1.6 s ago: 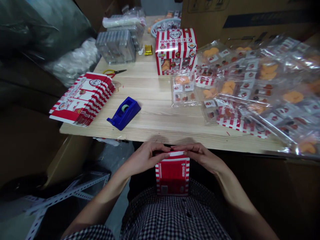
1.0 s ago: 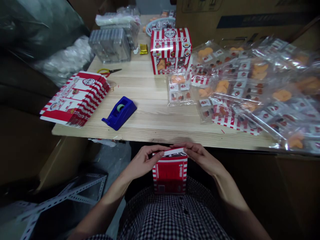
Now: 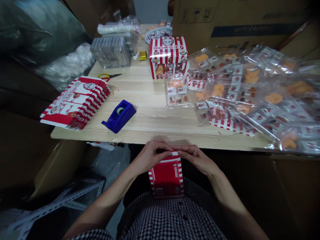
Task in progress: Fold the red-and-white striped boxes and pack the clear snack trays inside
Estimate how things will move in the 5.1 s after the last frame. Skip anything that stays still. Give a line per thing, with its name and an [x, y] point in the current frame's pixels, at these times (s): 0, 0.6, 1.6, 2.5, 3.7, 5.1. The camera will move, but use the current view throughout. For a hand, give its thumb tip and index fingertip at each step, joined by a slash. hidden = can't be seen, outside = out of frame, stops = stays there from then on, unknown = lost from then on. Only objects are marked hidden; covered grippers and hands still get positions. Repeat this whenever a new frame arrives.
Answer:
red-and-white striped box: [166, 176] [166, 177] [168, 176] [169, 175] [171, 167] [170, 172]
left hand: [173, 154]/[176, 154] [173, 152]/[172, 156] [156, 155]/[161, 152] [154, 154]/[159, 151] [105, 132]/[104, 136] [153, 187]/[157, 171]
right hand: [178, 154]/[171, 148] [176, 158]/[171, 149] [171, 158]/[165, 152] [175, 159]/[169, 155] [183, 156]/[181, 151] [183, 179]/[184, 155]

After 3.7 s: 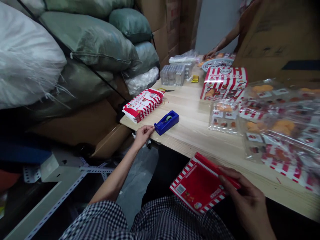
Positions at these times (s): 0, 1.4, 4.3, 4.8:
left hand: [155, 129]/[153, 131] [193, 185]/[200, 174] [191, 123]/[192, 113] [144, 108]/[141, 104]
right hand: [222, 177]/[220, 171] [222, 196]/[230, 173] unknown

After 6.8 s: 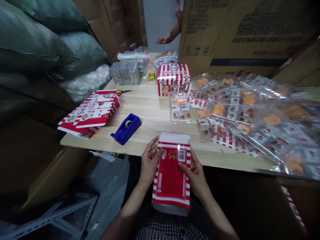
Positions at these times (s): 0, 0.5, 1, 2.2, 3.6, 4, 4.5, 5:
red-and-white striped box: [173, 173] [177, 182] [172, 192] [175, 190] [179, 194] [179, 197] [179, 197] [176, 198]
left hand: [162, 149]/[157, 137] [163, 155]/[160, 145] [160, 159]/[161, 159] [162, 157]/[166, 150] [170, 159]/[176, 155] [170, 169]/[178, 157] [168, 163]/[176, 157] [168, 167]/[177, 160]
right hand: [180, 161]/[187, 144] [192, 157]/[191, 145] [186, 160]/[180, 159] [185, 157]/[183, 153] [186, 159]/[181, 155] [191, 162]/[184, 160] [192, 161]/[184, 158] [189, 162]/[182, 160]

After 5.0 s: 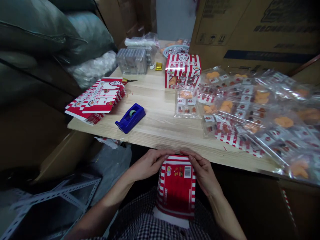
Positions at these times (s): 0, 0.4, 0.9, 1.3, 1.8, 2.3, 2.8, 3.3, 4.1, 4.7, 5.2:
red-and-white striped box: [177, 187] [178, 189] [177, 192] [176, 191] [179, 186] [168, 180] [171, 177] [172, 178] [171, 169] [173, 171] [178, 189]
flat red-and-white box blank: [102, 96] [102, 96] [102, 96] [102, 96] [102, 96] [102, 96] [106, 94] [125, 98] stops
left hand: [171, 158]/[181, 152] [171, 166]/[177, 155] [170, 166]/[178, 156] [170, 164]/[170, 154] [169, 161]/[169, 154] [161, 149]/[164, 141] [124, 121]/[123, 125] [124, 121]/[123, 123] [118, 128]/[117, 131] [170, 167]/[149, 136] [173, 167]/[175, 156]
right hand: [192, 156]/[185, 153] [191, 159]/[185, 156] [188, 163]/[183, 156] [188, 163]/[183, 159] [190, 161]/[187, 156] [184, 155]/[181, 148] [188, 158]/[185, 152] [189, 161]/[186, 155] [195, 155]/[194, 149] [186, 184]/[180, 181] [194, 178]/[189, 175]

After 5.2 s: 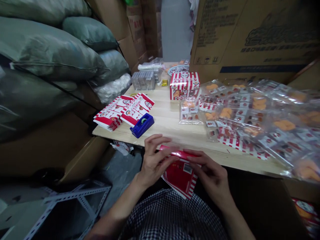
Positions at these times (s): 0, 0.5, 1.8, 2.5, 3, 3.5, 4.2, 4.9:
red-and-white striped box: [180, 172] [189, 156] [188, 138] [185, 135] [183, 136] [184, 145] [182, 151] [184, 153]
clear snack tray: [190, 111] [190, 111] [191, 111] [162, 105] [143, 122] [141, 148] [139, 143] [145, 149]
left hand: [177, 157]/[177, 146] [179, 151]/[181, 145] [194, 125]/[194, 110] [148, 105]/[152, 105] [139, 126]/[135, 121] [136, 143]/[136, 134] [131, 144]/[123, 135] [139, 145]/[133, 134]
right hand: [193, 165]/[188, 161] [213, 144]/[213, 143] [188, 153]/[187, 141] [186, 147]/[187, 133] [184, 153]/[180, 125] [185, 159]/[175, 132] [180, 166]/[174, 138] [183, 167]/[173, 140]

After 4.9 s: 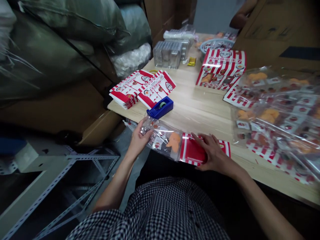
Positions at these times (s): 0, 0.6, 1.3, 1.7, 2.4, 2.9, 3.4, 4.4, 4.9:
red-and-white striped box: [202, 151] [203, 151] [204, 148] [208, 147] [208, 148] [207, 145] [207, 148] [218, 151] [212, 146]
clear snack tray: [160, 137] [161, 134] [166, 140] [169, 138] [169, 137] [176, 132] [179, 134] hidden hidden
left hand: [155, 131]/[149, 118] [157, 128]/[153, 113] [160, 136]/[154, 124] [162, 135]/[158, 122] [165, 133]/[162, 121] [174, 131]/[166, 119] [174, 131]/[171, 125] [215, 136]/[224, 129] [203, 140]/[198, 121]
right hand: [197, 165]/[193, 134] [196, 165]/[192, 136] [196, 163]/[194, 133] [198, 164]/[197, 132] [198, 163]/[200, 131] [196, 161]/[200, 130] [195, 161]/[200, 129] [193, 160]/[224, 132] [203, 155]/[250, 144]

